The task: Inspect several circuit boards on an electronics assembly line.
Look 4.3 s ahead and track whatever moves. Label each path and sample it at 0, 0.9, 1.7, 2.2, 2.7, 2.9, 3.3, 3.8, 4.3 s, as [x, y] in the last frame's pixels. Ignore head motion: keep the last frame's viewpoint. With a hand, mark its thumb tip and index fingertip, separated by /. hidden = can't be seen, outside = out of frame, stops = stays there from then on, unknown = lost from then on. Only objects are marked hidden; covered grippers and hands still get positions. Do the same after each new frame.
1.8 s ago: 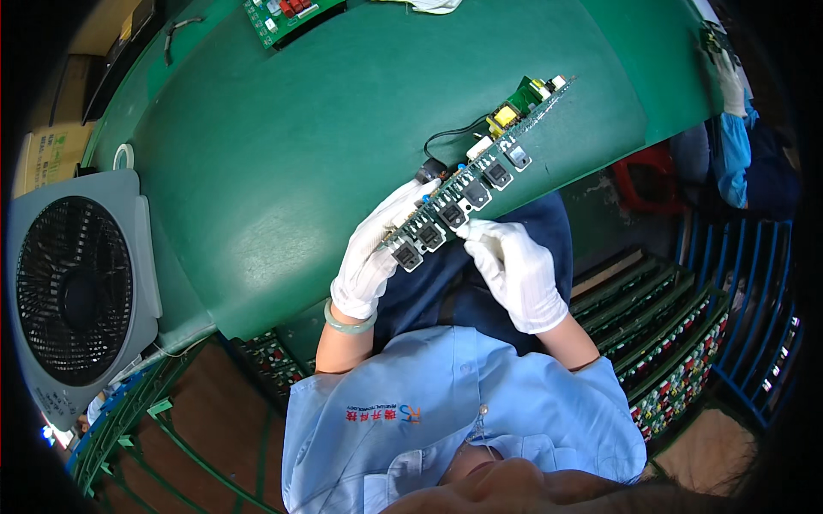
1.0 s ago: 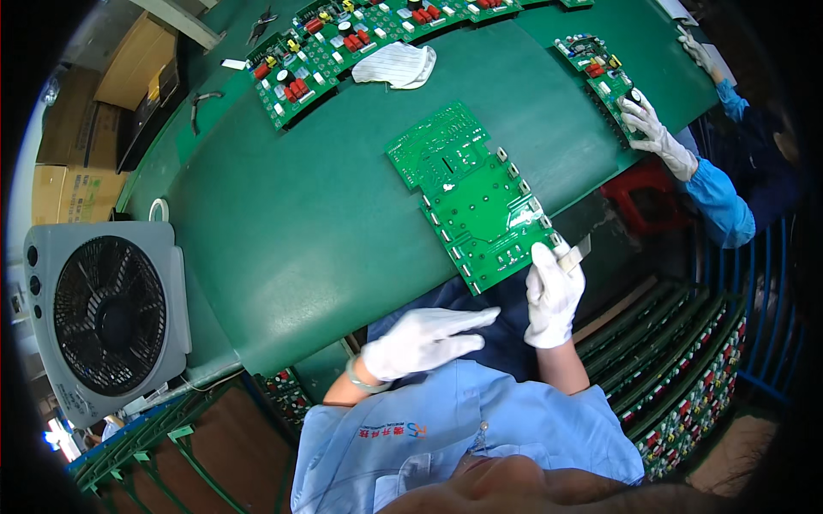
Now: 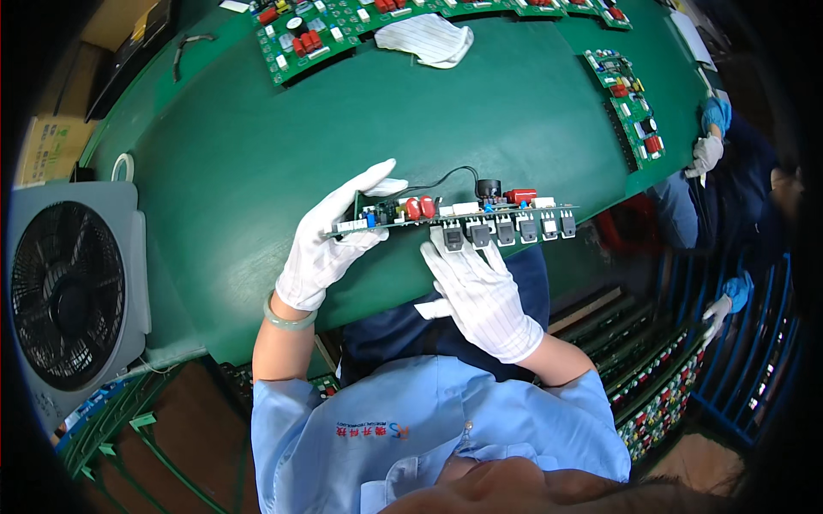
small flat metal blade tool: [433, 308] [457, 292] [578, 259] [550, 237] [535, 235] [536, 234] [553, 236] [477, 255] [469, 253]
left hand: [391, 235]/[384, 163] [389, 230]/[370, 154] [382, 233]/[365, 169] [374, 257]/[365, 223] [378, 252]/[367, 216] [377, 250]/[364, 215] [390, 248]/[381, 212] [404, 256]/[392, 223] [404, 255]/[389, 220]
right hand: [447, 287]/[435, 251] [477, 285]/[467, 241] [537, 271]/[539, 235] [539, 234]/[550, 223] [533, 232]/[543, 226] [532, 231]/[542, 223] [541, 236]/[548, 221] [482, 269]/[483, 249] [479, 269]/[476, 245]

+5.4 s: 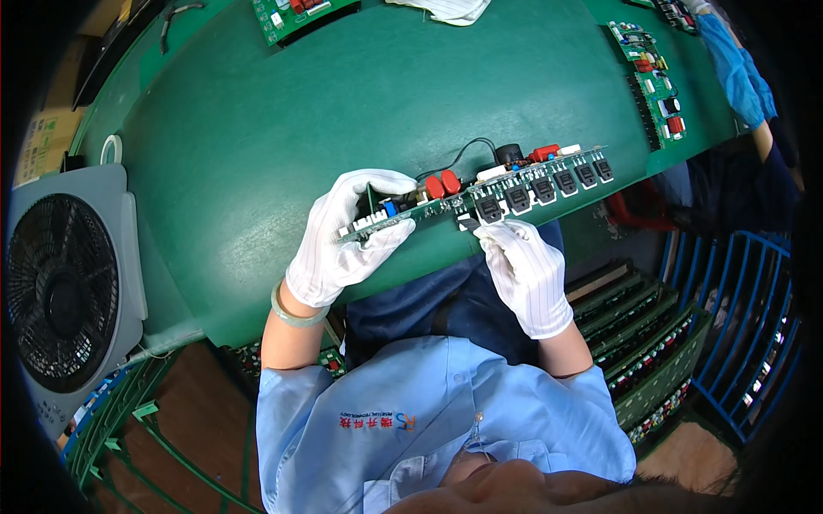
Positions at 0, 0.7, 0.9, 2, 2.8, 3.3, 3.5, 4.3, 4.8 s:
green circuit board: [478, 190] [478, 191] [478, 191] hidden [476, 189] [453, 176] [414, 154] [403, 148] [405, 151]
small flat metal blade tool: [478, 230] [478, 230] [476, 231] [479, 225] [464, 258] [473, 255] [487, 229] [552, 103] [555, 110]
right hand: [497, 245]/[492, 228] [499, 243]/[492, 227] [499, 246]/[490, 225] [499, 239]/[492, 223] [480, 266]/[469, 250] [480, 264]/[470, 248] [503, 251]/[491, 230] [522, 117]/[507, 98] [530, 117]/[507, 105]

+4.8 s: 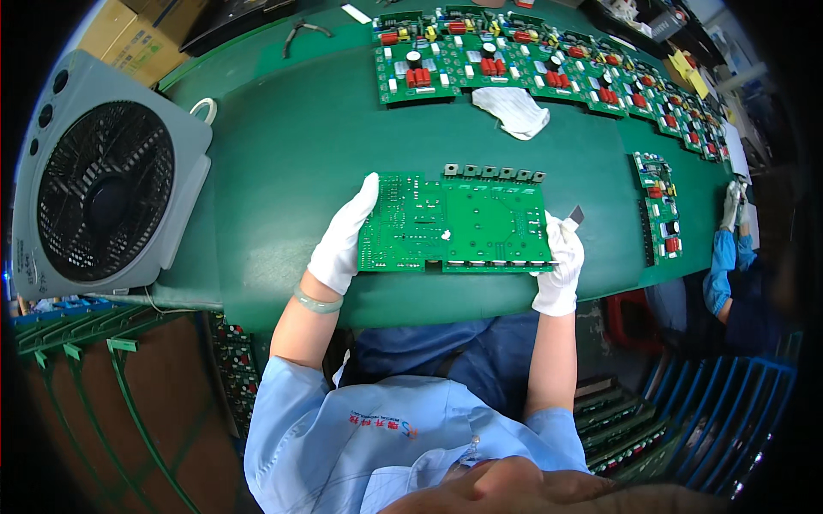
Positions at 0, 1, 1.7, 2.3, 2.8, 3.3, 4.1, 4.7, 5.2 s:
green circuit board: [455, 224] [459, 222] [460, 244] [461, 242] [459, 240] [460, 240] [488, 259] stops
small flat metal blade tool: [572, 220] [561, 274] [504, 287] [491, 289] [493, 289] [491, 287] hidden hidden [463, 339]
left hand: [371, 178]/[410, 180] [417, 224]/[417, 203] [420, 256]/[411, 226] [419, 256]/[414, 230] [411, 251]/[413, 234] [413, 251]/[416, 234] [424, 277]/[434, 233] [429, 271]/[434, 227] [431, 274]/[438, 231]
right hand: [552, 222]/[537, 210] [563, 288]/[555, 274] [503, 299]/[515, 289] [496, 303]/[502, 297] [499, 301]/[502, 299] [494, 302]/[501, 296] [576, 343]/[579, 347] [529, 311]/[527, 293] [459, 336]/[469, 311]

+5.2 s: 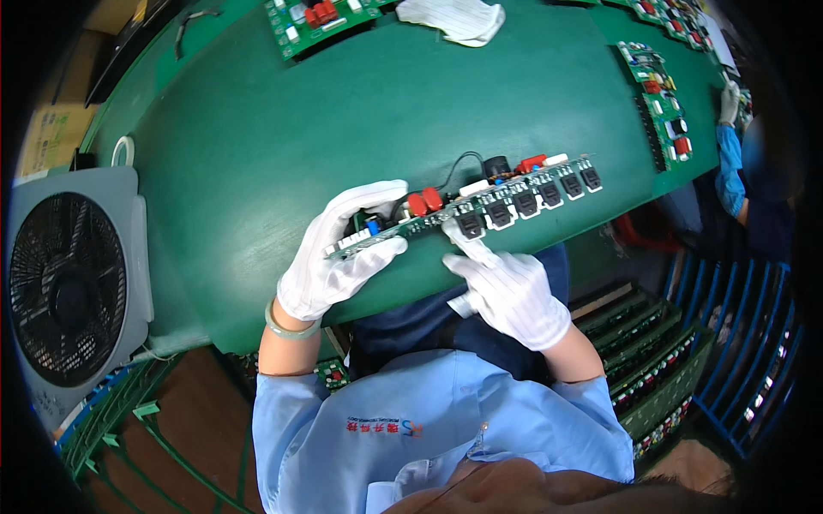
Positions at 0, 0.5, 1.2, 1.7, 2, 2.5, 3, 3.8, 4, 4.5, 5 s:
small flat metal blade tool: [462, 305] [497, 314] [603, 210] [550, 218] [523, 246] [523, 241] [528, 235] [515, 245] stops
left hand: [399, 247]/[391, 194] [396, 250]/[383, 198] [390, 249]/[379, 194] [397, 263]/[389, 206] [400, 271]/[391, 223] [399, 273]/[389, 226] [399, 272]/[395, 228] [401, 272]/[397, 227] [401, 272]/[399, 230] [402, 272]/[397, 228] [401, 275]/[393, 233]
right hand: [457, 302]/[460, 270] [495, 287]/[476, 264] [582, 198]/[591, 172] [558, 229]/[569, 201] [518, 245]/[526, 231] [520, 244]/[530, 230] [521, 242]/[532, 226] [507, 250]/[517, 236] stops

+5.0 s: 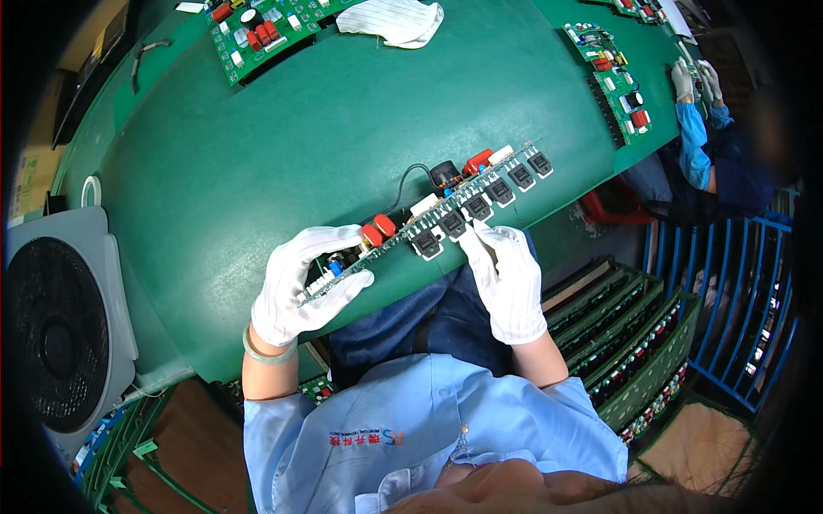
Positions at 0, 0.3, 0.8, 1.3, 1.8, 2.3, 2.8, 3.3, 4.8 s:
green circuit board: [426, 216] [415, 206] [390, 211] [387, 201] [382, 206] [383, 221] [390, 216] stops
small flat metal blade tool: [481, 240] [474, 258] [535, 156] [529, 151] [538, 155] [545, 158] stops
left hand: [367, 283]/[353, 242] [362, 265]/[330, 194] [274, 194]/[320, 176] [260, 226]/[303, 178] [237, 196]/[304, 174] [244, 238]/[299, 180] [257, 246]/[296, 196] [258, 247]/[295, 197] [223, 222]/[305, 187]
right hand: [466, 244]/[476, 233] [460, 268]/[467, 232] [489, 163]/[477, 148] [493, 170]/[492, 171] [494, 171]/[491, 172] [499, 180]/[495, 168] [501, 174]/[493, 167] [499, 172]/[491, 161] [504, 169]/[491, 160]

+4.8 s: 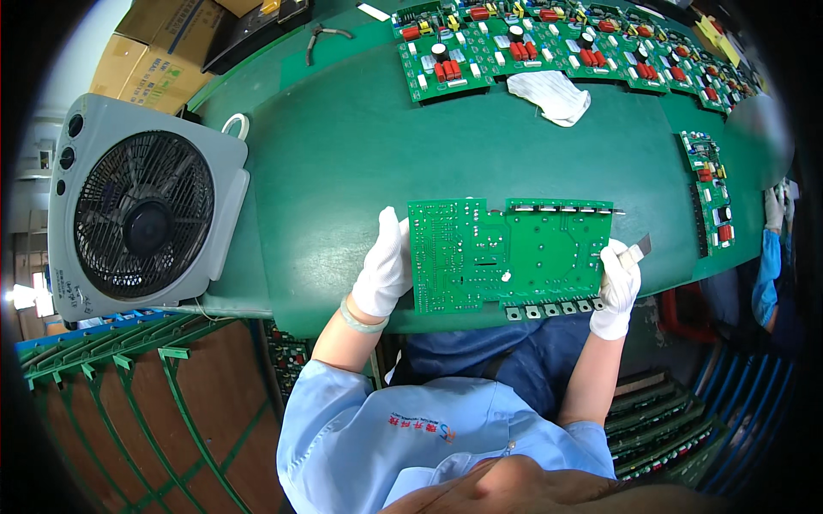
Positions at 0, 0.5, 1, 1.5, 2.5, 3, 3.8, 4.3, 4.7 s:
green circuit board: [509, 256] [509, 268] [453, 237] [423, 199] [276, 228] stops
green circuit board: [707, 190] [707, 190] [707, 190] [707, 190] [701, 186] [654, 225] [374, 247] [335, 228] [326, 223]
small flat metal blade tool: [639, 248] [627, 271] [491, 330] [589, 302] [693, 260] [674, 197] [558, 200] [494, 204] [487, 231]
left hand: [377, 206]/[451, 208] [422, 288]/[454, 226] [356, 233]/[342, 197] [479, 284]/[448, 216] [379, 263]/[357, 231] [400, 272]/[388, 245] [465, 298]/[428, 244] [415, 270]/[374, 232] [389, 262]/[350, 228]
right hand: [604, 250]/[596, 239] [594, 263]/[593, 249] [512, 316]/[501, 306] [566, 250]/[560, 234] [718, 200]/[728, 179] [667, 214]/[654, 187] [500, 187]/[489, 171] [501, 209]/[491, 196] [501, 228]/[481, 216]

